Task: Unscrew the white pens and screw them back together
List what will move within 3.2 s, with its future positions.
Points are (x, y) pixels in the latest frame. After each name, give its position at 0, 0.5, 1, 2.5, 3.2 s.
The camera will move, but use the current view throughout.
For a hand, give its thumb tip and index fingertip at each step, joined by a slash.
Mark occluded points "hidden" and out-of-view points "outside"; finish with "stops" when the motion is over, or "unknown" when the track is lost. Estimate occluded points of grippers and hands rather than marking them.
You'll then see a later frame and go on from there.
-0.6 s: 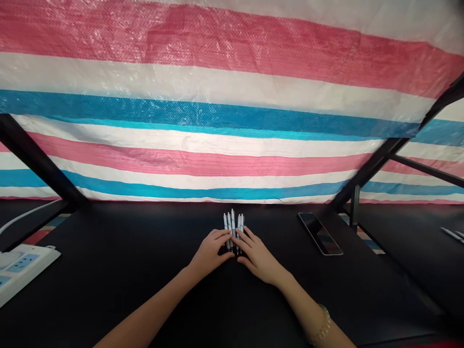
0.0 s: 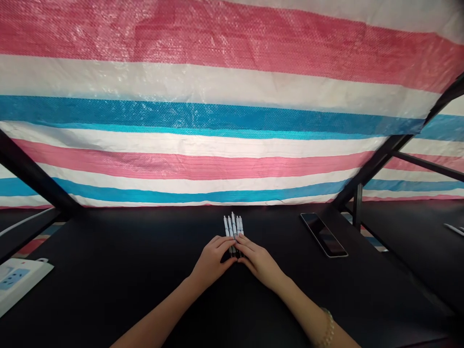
white pen: (228, 236) (227, 236) (227, 237) (216, 252) (220, 262)
left hand: (235, 258)/(240, 243) (234, 260)/(239, 244) (234, 258)/(239, 243) (216, 239)/(220, 232) (222, 247)/(225, 240)
right hand: (241, 259)/(232, 245) (240, 254)/(232, 249) (240, 253)/(231, 251) (225, 269)/(211, 269) (222, 276)/(216, 285)

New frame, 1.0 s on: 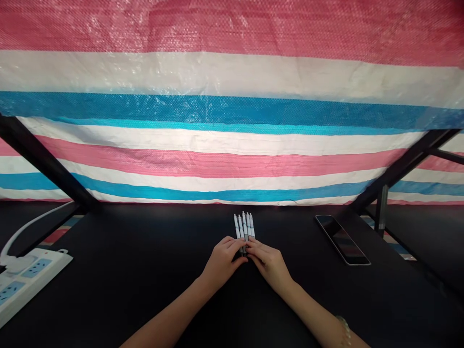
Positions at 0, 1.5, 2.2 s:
white pen: (239, 236) (227, 252) (232, 263)
left hand: (246, 259)/(251, 243) (228, 238)/(231, 231) (234, 247)/(236, 240)
right hand: (253, 253)/(243, 251) (238, 270)/(223, 269) (235, 278)/(228, 286)

